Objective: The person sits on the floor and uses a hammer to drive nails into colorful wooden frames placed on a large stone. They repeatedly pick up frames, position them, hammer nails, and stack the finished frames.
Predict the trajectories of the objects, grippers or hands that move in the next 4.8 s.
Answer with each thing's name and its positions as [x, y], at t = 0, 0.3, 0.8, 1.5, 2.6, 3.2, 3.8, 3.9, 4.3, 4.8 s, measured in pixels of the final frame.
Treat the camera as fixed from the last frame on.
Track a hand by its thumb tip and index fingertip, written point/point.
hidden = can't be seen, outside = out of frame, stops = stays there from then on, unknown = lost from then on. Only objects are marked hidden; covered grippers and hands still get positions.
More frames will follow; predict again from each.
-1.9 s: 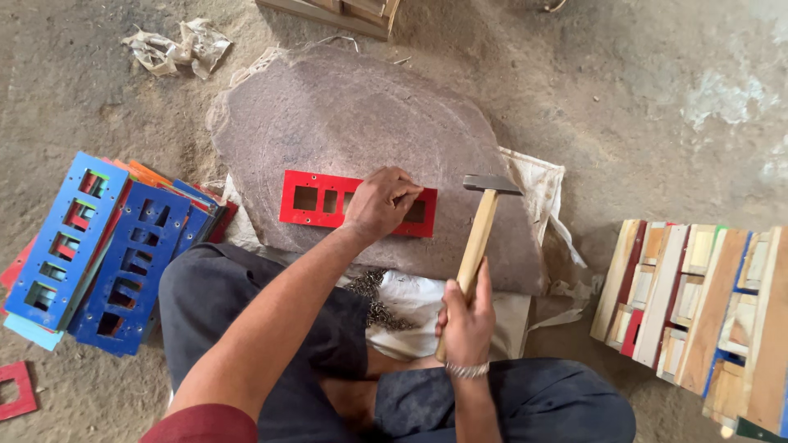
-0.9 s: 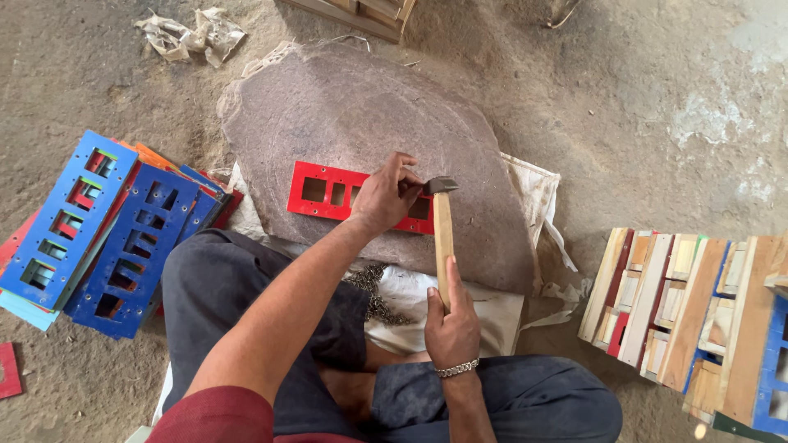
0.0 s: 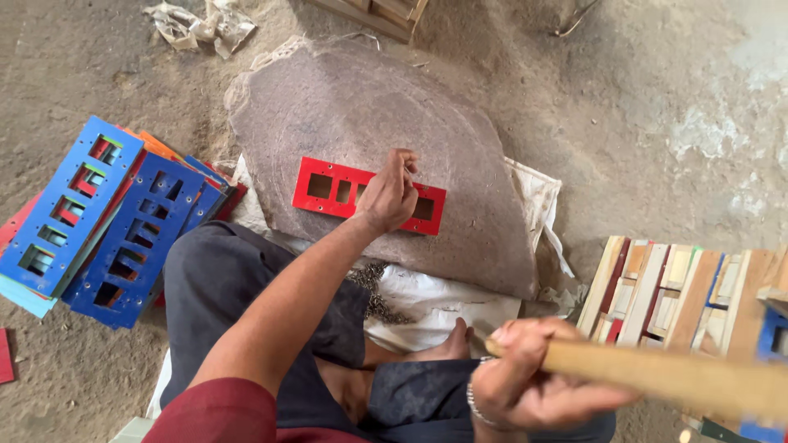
wooden-handled hammer: [665, 375] [470, 225] [461, 246] [475, 285] [476, 292] [475, 292] [477, 279] [481, 273] [412, 255] [367, 232]
red-faced wooden frame: [366, 196] [365, 195] [365, 196] [368, 201] [397, 205] [397, 205] [397, 205] [396, 204] [391, 204] [387, 203]
left hand: [409, 186]/[411, 156] [405, 184]/[408, 160] [407, 184]/[407, 165] [303, 223]/[328, 154] [376, 316]/[376, 314] [360, 217]/[364, 215] [352, 177]/[355, 173] [352, 178]/[355, 172] [348, 179]/[351, 174] [337, 178]/[335, 143]
right hand: [521, 335]/[602, 351] [448, 274]/[479, 249] [430, 285]/[456, 261] [457, 304]/[479, 282] [460, 306]/[478, 285] [459, 306]/[477, 284] [447, 308]/[482, 286] [440, 312]/[481, 287] [390, 314]/[423, 280] [361, 287]/[382, 248]

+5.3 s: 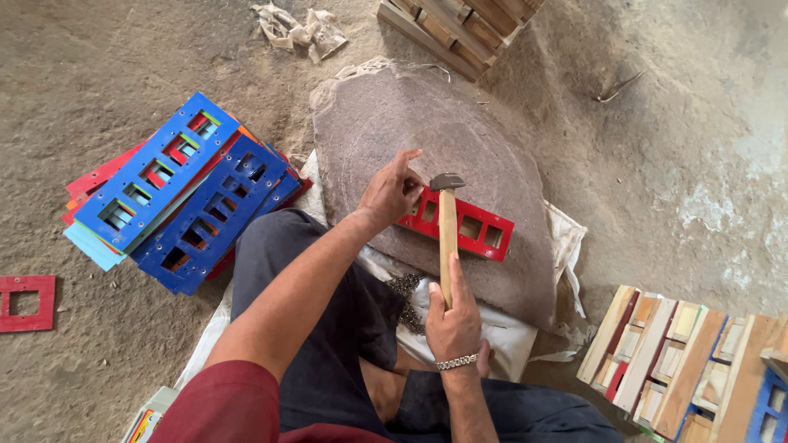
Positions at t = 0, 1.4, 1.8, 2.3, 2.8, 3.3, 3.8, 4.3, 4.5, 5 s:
wooden-handled hammer: [448, 234] [442, 237] [454, 241] [473, 265] [474, 265] [464, 255] [451, 238] [452, 235] [448, 235] [666, 326]
left hand: [417, 188]/[417, 151] [417, 189]/[415, 146] [416, 190]/[421, 152] [431, 185]/[429, 183] [425, 185]/[427, 183] [424, 193]/[428, 189] [421, 189]/[427, 166] [417, 188]/[418, 153] [418, 188]/[418, 153] [409, 184]/[408, 149]
right hand: [432, 283]/[455, 251] [431, 285]/[454, 253] [438, 291]/[465, 260] [451, 313]/[480, 285] [449, 315]/[480, 288] [445, 307]/[473, 276] [436, 288]/[460, 255] [438, 283]/[462, 251] [437, 285]/[461, 253] [562, 323]/[618, 314]

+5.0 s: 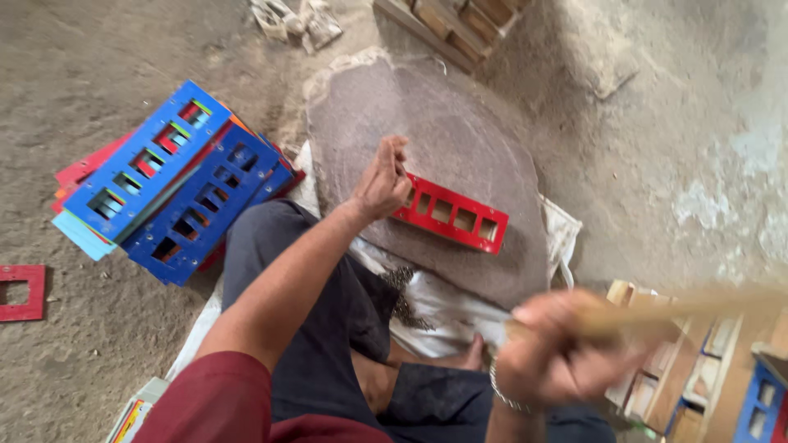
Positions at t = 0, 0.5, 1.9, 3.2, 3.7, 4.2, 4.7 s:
wooden-handled hammer: [653, 315] [482, 224] [515, 303] [495, 267] [514, 276] [506, 294] [489, 293]
red-faced wooden frame: [443, 210] [442, 210] [426, 198] [441, 212] [439, 209] [431, 200] [416, 200]
left hand: [403, 175]/[402, 140] [398, 174]/[400, 142] [414, 209]/[438, 175] [428, 232]/[431, 196] [428, 234]/[439, 181] [434, 224]/[451, 185] [411, 318]/[412, 311]
right hand: [550, 313]/[605, 304] [435, 274]/[467, 257] [490, 322]/[515, 307] [473, 324]/[501, 292] [484, 326]/[517, 297] [482, 315]/[512, 297] [467, 319]/[498, 297]

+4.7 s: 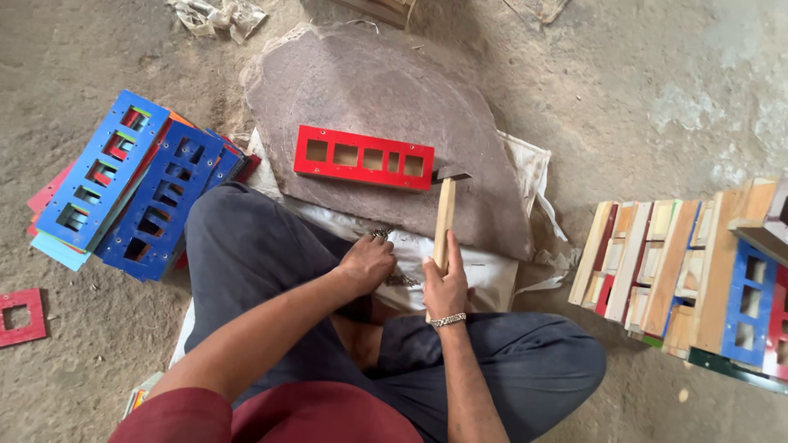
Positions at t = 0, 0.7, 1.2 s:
wooden-handled hammer: [443, 226] [457, 222] [458, 215]
left hand: [383, 272]/[385, 266] [401, 182]/[402, 177] [412, 142]/[412, 138]

